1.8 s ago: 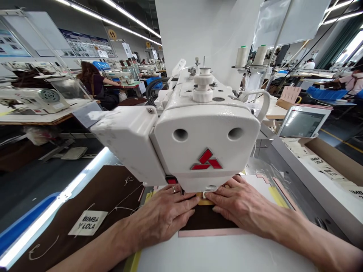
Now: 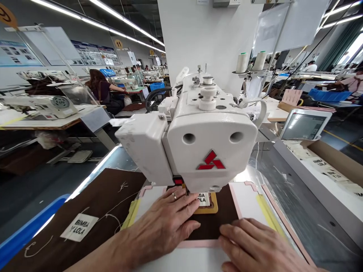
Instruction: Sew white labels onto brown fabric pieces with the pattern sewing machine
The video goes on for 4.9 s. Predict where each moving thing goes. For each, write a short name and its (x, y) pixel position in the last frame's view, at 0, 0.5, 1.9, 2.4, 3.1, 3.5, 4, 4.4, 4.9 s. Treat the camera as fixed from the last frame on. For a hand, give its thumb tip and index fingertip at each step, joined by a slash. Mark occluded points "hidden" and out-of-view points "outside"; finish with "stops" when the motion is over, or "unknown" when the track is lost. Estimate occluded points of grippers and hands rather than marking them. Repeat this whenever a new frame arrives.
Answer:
brown fabric piece: (209, 219) (202, 221) (201, 221) (207, 218) stops
left hand: (194, 222)/(201, 203) (202, 228)/(209, 200) (199, 231)/(209, 202) (196, 227)/(208, 203) (199, 228)/(210, 203) (195, 229)/(209, 202) (197, 225)/(209, 203) (197, 227)/(210, 202) (196, 229)/(209, 204)
right hand: (225, 258)/(218, 241) (207, 238)/(202, 209) (211, 240)/(203, 214) (228, 242)/(219, 221) (234, 243)/(225, 218) (234, 243)/(225, 218) (233, 242)/(225, 218) (233, 239)/(224, 217) (233, 239)/(225, 219)

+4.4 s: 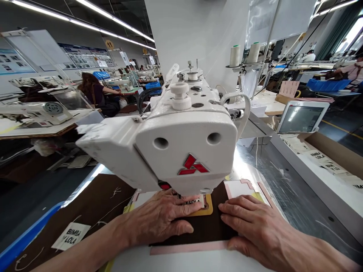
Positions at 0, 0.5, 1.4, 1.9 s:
brown fabric piece: (201, 222) (201, 224) (204, 207) (205, 208)
white BIMBA Y LOLA label: (194, 201) (194, 203) (197, 194) (197, 194)
left hand: (191, 232)/(205, 205) (191, 233)/(204, 206) (191, 214)/(197, 197) (191, 215)/(198, 193)
right hand: (227, 243)/(219, 220) (227, 243)/(220, 221) (230, 234)/(220, 209) (230, 235)/(221, 211)

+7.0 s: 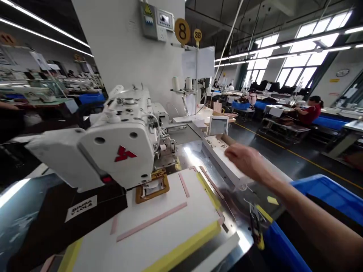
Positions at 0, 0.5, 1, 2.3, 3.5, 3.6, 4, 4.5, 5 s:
small white label: hidden hidden (182, 189) (149, 191) stops
right hand: (227, 155)/(227, 159) (233, 159)/(235, 156) (180, 183)/(188, 201) (164, 203)/(168, 208) (163, 233)/(157, 199) (162, 235)/(154, 199) (167, 237)/(154, 198) (164, 233)/(151, 196) (166, 236)/(153, 193)

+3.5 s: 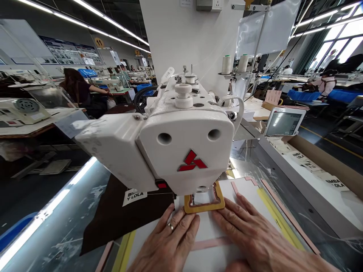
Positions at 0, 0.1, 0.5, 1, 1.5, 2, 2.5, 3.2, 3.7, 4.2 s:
left hand: outside/(203, 221) outside/(206, 218) outside/(205, 215) outside/(204, 212) outside/(209, 219) outside/(206, 210) (201, 269)/(204, 209) outside/(203, 210) outside/(202, 220) (180, 262)/(183, 221)
right hand: (223, 267)/(212, 211) (223, 271)/(210, 211) outside/(209, 210) outside/(207, 208) outside/(210, 205) outside/(209, 204) (227, 265)/(208, 203) (225, 268)/(207, 202) (240, 259)/(224, 217) (245, 227)/(233, 215)

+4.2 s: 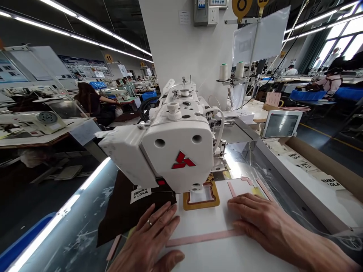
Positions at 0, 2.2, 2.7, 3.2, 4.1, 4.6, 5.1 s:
brown fabric piece: hidden hidden hidden (213, 243) (208, 230) (209, 224) (210, 229)

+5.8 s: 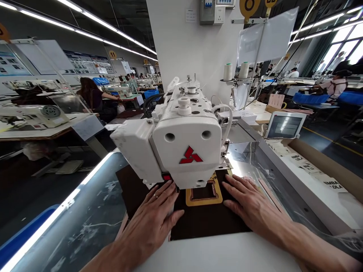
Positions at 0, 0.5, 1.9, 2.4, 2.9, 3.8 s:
brown fabric piece: (205, 212) (203, 200) (200, 203) (203, 205) (202, 209) (202, 209)
left hand: (179, 215)/(181, 191) (176, 222)/(182, 200) unknown
right hand: (229, 203)/(223, 184) (234, 209)/(224, 192) (241, 259)/(234, 220) (242, 250)/(236, 221) (244, 246)/(238, 222) (242, 250)/(235, 225)

